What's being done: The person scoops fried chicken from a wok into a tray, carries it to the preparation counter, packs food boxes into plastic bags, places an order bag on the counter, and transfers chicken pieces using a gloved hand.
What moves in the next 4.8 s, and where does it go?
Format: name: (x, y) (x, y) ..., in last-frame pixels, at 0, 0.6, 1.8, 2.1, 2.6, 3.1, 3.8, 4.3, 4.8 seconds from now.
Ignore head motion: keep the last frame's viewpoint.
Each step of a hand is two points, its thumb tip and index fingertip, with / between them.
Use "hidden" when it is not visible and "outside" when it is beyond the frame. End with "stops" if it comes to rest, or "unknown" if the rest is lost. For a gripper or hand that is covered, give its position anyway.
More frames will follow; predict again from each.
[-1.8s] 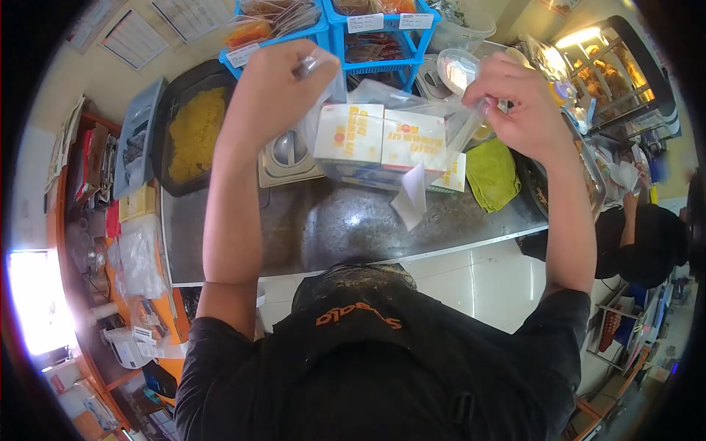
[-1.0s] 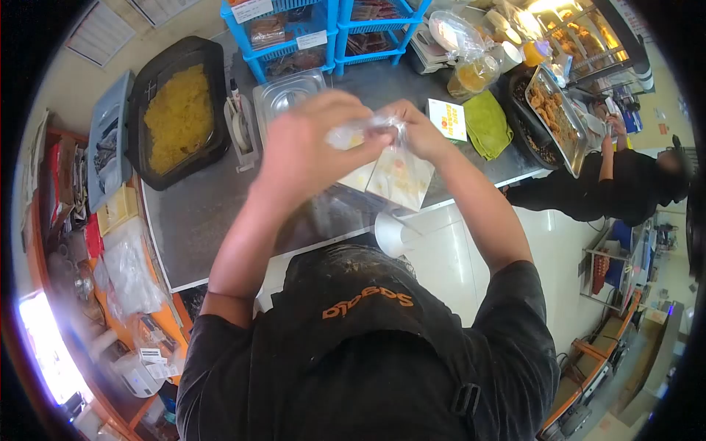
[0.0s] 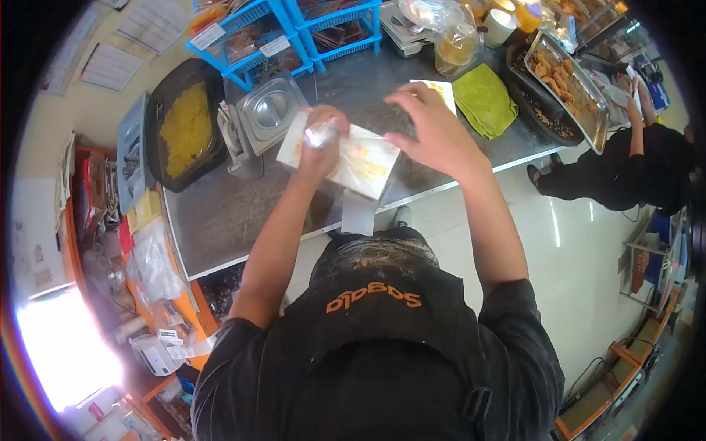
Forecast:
clear plastic bag of food boxes: (344, 160) (276, 141) (77, 153) (85, 246) (157, 247) (145, 234) (137, 224) (140, 231) (147, 234)
small clear plastic packet: hidden hidden hidden hidden hidden hidden hidden (96, 180) (146, 222)
left hand: (343, 121)/(341, 131) (187, 103)/(163, 116) unknown
right hand: (394, 133)/(396, 108) (448, 168)/(453, 156) (398, 146)/(400, 131) (349, 151)/(350, 137) (155, 245)/(150, 230) (145, 217)/(146, 217) (155, 214)/(152, 212) (148, 216)/(148, 216) (151, 206)/(151, 203)

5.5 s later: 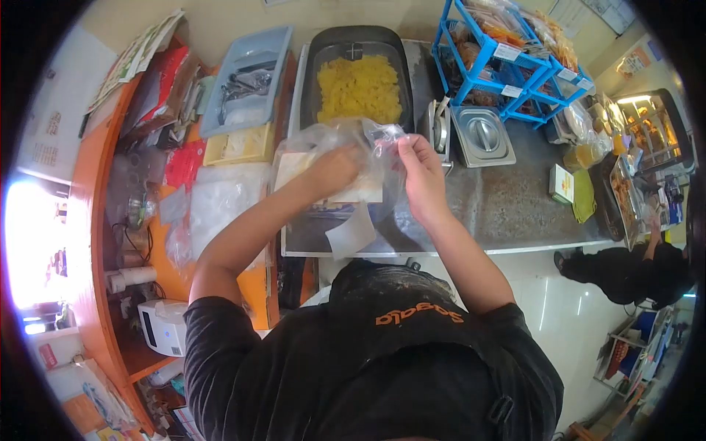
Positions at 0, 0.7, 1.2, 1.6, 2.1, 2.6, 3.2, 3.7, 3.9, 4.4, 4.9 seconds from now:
clear plastic bag of food boxes: (336, 185) (337, 185) (335, 199) (331, 190) (346, 172) (355, 179) (382, 158) (379, 151) (353, 180) (361, 200) (356, 199)
left hand: (355, 161)/(359, 155) (313, 136)/(293, 133) (308, 151)/(304, 144) (347, 197)/(315, 153) (350, 154)/(338, 141) (358, 143)/(349, 154) (380, 68)/(344, 85) (347, 146)/(327, 143) (320, 165)/(304, 158) (341, 184)/(340, 173) (324, 181)/(324, 175)
right hand: (402, 140)/(394, 148) (389, 157)/(394, 160) (329, 172)/(329, 164) (296, 155)/(300, 157) (317, 184)/(316, 173) (435, 185)/(443, 175) (416, 172)/(380, 159) (411, 265)/(407, 261) (518, 198)/(515, 197) (500, 129)/(496, 123) (503, 135)/(501, 132)

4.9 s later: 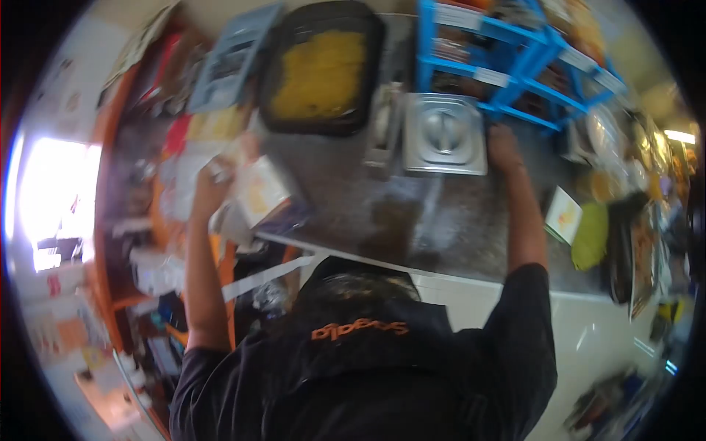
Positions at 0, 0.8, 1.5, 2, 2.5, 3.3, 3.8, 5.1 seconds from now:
clear plastic bag of food boxes: (263, 192) (268, 191) (255, 192) (247, 185) (228, 196) (244, 195) (237, 197) (235, 197)
thin white cable tie: hidden hidden hidden hidden (225, 155) (240, 170) (232, 178) (232, 179)
right hand: (493, 134)/(493, 131) (496, 142)/(498, 135) (498, 130)/(501, 126) (339, 155)/(341, 155) (232, 155)/(231, 152) (243, 170)/(245, 161) (236, 185)/(233, 181) (233, 182)/(232, 179)

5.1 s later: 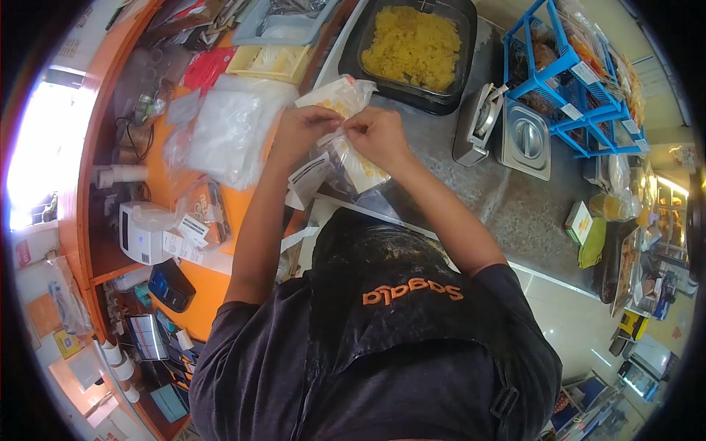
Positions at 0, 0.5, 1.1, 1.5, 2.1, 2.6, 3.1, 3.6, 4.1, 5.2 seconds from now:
clear plastic bag of food boxes: (351, 149) (349, 151) (351, 144) (349, 137) (344, 138) (344, 132) (359, 121) (365, 115) stops
left hand: (335, 125)/(338, 119) (334, 127)/(337, 120) (325, 134)/(318, 132) (339, 130)/(340, 125) (332, 133)/(333, 128) (316, 172)/(303, 156) (324, 170)/(311, 156) (354, 178)/(344, 172) (458, 195)/(460, 187) (463, 169)/(463, 168)
right hand: (352, 129)/(347, 125) (347, 130)/(343, 127) (349, 138)/(348, 133) (354, 137)/(352, 132) (348, 137)/(347, 128) (353, 185)/(377, 131) (409, 145)/(389, 105) (494, 144)/(492, 148) (485, 134)/(480, 147) (458, 208)/(456, 213)

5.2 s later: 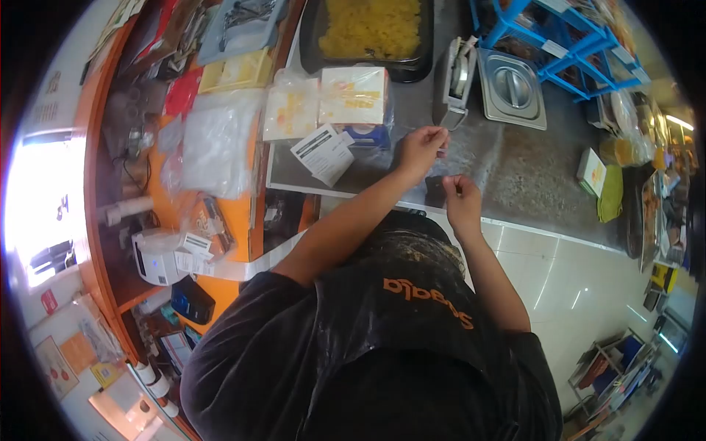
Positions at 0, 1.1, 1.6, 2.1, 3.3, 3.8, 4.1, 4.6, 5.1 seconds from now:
clear plastic bag of food boxes: (327, 107) (327, 107) (327, 107) (327, 107) (236, 96) (93, 147) (36, 185) (49, 198) (57, 198)
strip of clear tape: (445, 163) (318, 143) (319, 136) (311, 142) hidden hidden hidden hidden hidden
left hand: (443, 133)/(443, 132) (292, 146)/(288, 145) (294, 132)/(289, 133) (279, 143)/(274, 140) (213, 294)/(210, 295) (211, 287)/(203, 290) stops
right hand: (445, 176)/(445, 182) (351, 149)/(362, 152) (343, 144)/(354, 147) (347, 145)/(367, 142) (216, 79)/(246, 68) (45, 117)/(62, 105) unknown

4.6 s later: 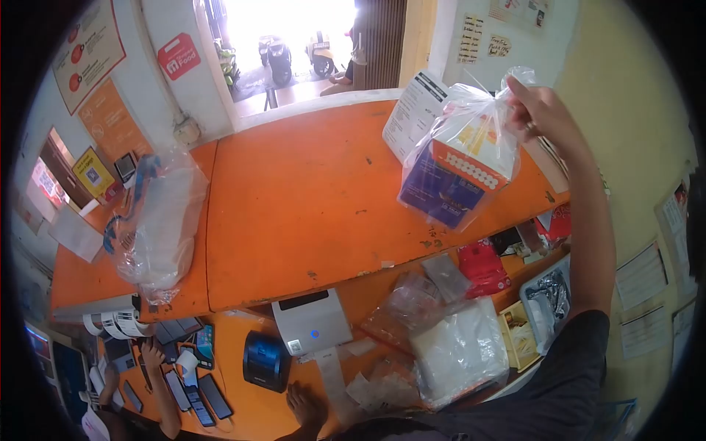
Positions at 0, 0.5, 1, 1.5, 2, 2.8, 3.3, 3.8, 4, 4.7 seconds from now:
clear plastic bag of food boxes: (461, 160) (446, 178) (455, 175) (454, 175) (455, 171) (398, 142) (336, 104) (348, 112) (419, 195) hidden
left hand: (317, 397)/(303, 387) (315, 398)/(302, 387) (312, 397)/(299, 386) (312, 397)/(301, 385) (312, 397)/(300, 385) (312, 399)/(299, 387) (312, 399)/(299, 388) (314, 394)/(304, 386) (316, 399)/(308, 391) outside
right hand: (513, 82)/(515, 107) (394, 131)/(398, 128) (413, 133)/(444, 136) (422, 117)/(449, 125) (581, 104)/(565, 71) (410, 178)/(427, 152) (339, 138)/(401, 112) (363, 146)/(394, 118) (413, 294)/(430, 269) outside

